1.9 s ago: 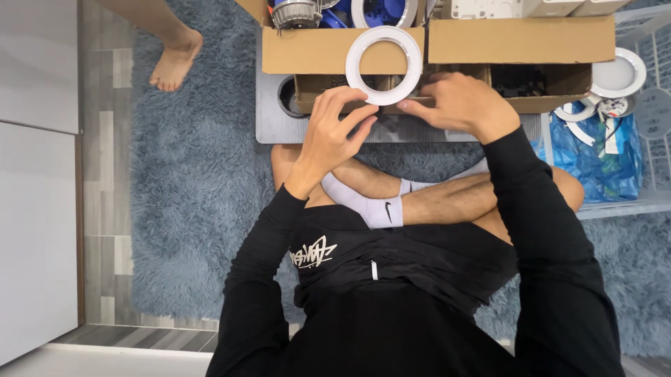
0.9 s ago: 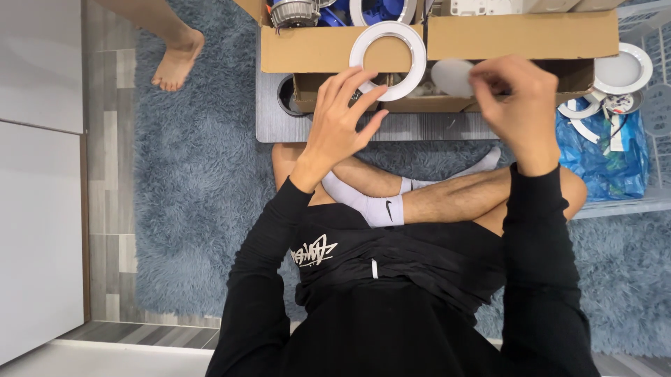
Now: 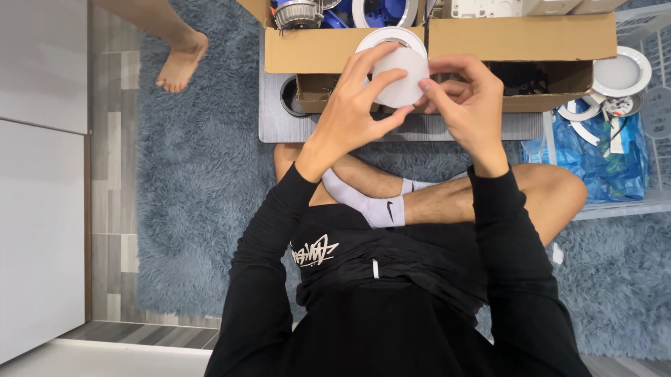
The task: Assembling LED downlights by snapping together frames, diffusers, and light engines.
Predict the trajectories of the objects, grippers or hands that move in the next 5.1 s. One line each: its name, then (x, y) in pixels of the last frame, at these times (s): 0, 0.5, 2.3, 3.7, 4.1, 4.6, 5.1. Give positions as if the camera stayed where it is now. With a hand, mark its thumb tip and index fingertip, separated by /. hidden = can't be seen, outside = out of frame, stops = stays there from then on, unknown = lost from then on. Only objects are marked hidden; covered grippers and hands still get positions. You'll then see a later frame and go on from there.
frosted diffuser disc: (399, 76) (392, 61) (387, 83) (387, 83) (387, 83) hidden hidden
gray light engine with orange clips: (298, 13) (298, 13) (298, 13) hidden (411, 55) (403, 62) (390, 72)
left hand: (410, 103)/(404, 74) (399, 90)/(392, 63) (387, 57)/(371, 28) unknown
right hand: (421, 81)/(430, 68) (422, 157)/(418, 152) (387, 196)/(387, 195) (427, 115)/(428, 98) (441, 76)/(453, 43) (424, 59)/(445, 50) (409, 66)/(407, 50)

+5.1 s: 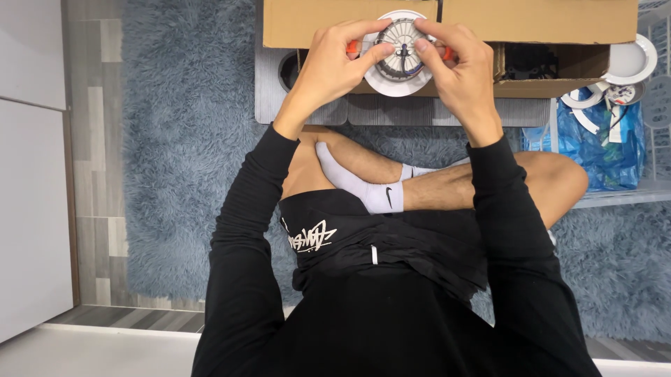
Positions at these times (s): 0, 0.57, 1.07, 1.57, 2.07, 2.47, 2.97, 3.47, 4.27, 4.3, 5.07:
white ring frame: (399, 53) (399, 53) (399, 53) (404, 54) (408, 54) (434, 77) (447, 121) (446, 125) (457, 132) (455, 132) (478, 150)
gray light engine with orange clips: (401, 48) (401, 51) (401, 53) (401, 57) (404, 58) (415, 77) (424, 121) (424, 130) (439, 137) (436, 138) (459, 154)
left hand: (392, 48)/(391, 24) (391, 51)/(389, 30) (391, 53)/(388, 30) (404, 86)/(420, 29) (408, 85)/(421, 25) (420, 117)/(423, 42) (429, 159)/(436, 92) (433, 168)/(439, 97) (447, 176)/(446, 112) (445, 175)/(444, 112) (460, 192)/(464, 133)
right hand: (420, 42)/(418, 25) (418, 47)/(416, 31) (417, 49)/(417, 31) (416, 49)/(418, 34) (417, 49)/(419, 30) (452, 107)/(470, 38) (433, 176)/(460, 68) (424, 184)/(458, 69) (452, 176)/(463, 85) (451, 176)/(460, 87) (463, 198)/(466, 124)

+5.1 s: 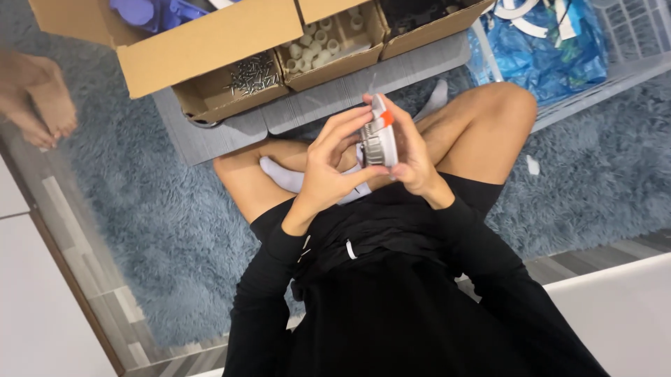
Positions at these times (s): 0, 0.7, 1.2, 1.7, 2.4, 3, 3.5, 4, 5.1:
white ring frame: (386, 130) (389, 135) (442, 126) (490, 44) outside outside stops
frosted diffuser disc: hidden hidden (437, 130) hidden hidden outside stops
white ring frame: outside outside outside outside outside outside outside hidden (263, 41)
left hand: (392, 174)/(370, 113) (395, 171)/(370, 111) (423, 168)/(405, 109) (322, 169)/(316, 157) (323, 167)/(321, 168) (329, 163)/(328, 155) outside unknown
right hand: (393, 180)/(377, 98) (421, 139)/(394, 99) (463, 126)/(456, 117) outside outside (544, 7)/outside (492, 46)/(497, 47) (504, 45)/(506, 45) (309, 94)/(324, 77)

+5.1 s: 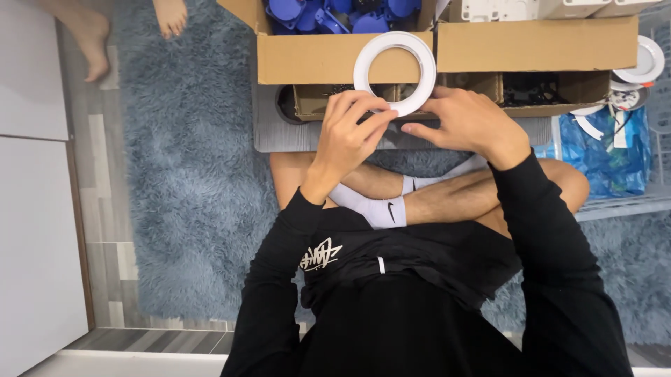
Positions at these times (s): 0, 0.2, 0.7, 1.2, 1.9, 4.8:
frosted diffuser disc: hidden hidden (474, 89) (455, 117) (401, 90) (392, 74)
left hand: (387, 111)/(391, 117) (387, 113)/(391, 119) (393, 117)/(398, 120) (431, 156)/(424, 127) (408, 118)/(399, 92) outside
right hand: (407, 128)/(420, 116) (411, 124)/(427, 110) (495, 91)/(481, 89) (462, 124)/(490, 97) (430, 124)/(436, 106) (446, 132)/(444, 122)

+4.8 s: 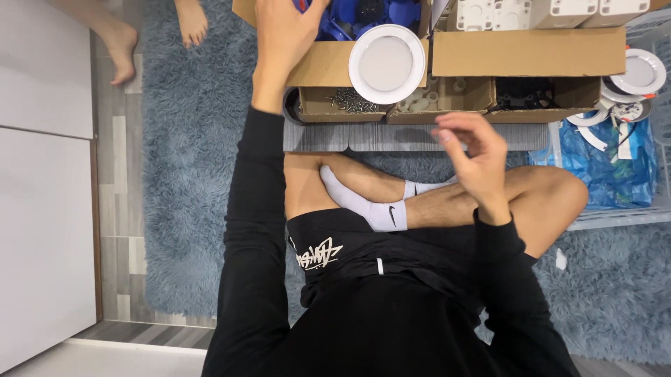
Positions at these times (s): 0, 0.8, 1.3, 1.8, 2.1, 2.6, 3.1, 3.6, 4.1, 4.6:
white ring frame: (387, 64) (387, 64) (387, 64) (387, 64) (387, 64) (387, 64) (377, 61) (406, 100) (433, 124) (444, 126)
gray light engine with orange clips: hidden (409, 53) (392, 57) (387, 62) (388, 63) (387, 61) (387, 63) (402, 119) (408, 149) (415, 154)
left hand: outside/(301, 2) (391, 64)/(398, 32) (378, 68)/(381, 33) (373, 72)/(377, 42) (374, 74)/(378, 42) (376, 84)/(388, 40) (388, 91)/(390, 52) (406, 158)/(394, 96) (413, 184)/(408, 122) (420, 181)/(416, 130)
right hand: (442, 133)/(440, 124) (439, 55)/(442, 36) (410, 66)/(412, 44) (404, 72)/(407, 47) (404, 74)/(408, 48) (403, 75)/(410, 52) (404, 73)/(408, 49) (434, 160)/(440, 66) (442, 183)/(443, 99) (452, 168)/(437, 106)

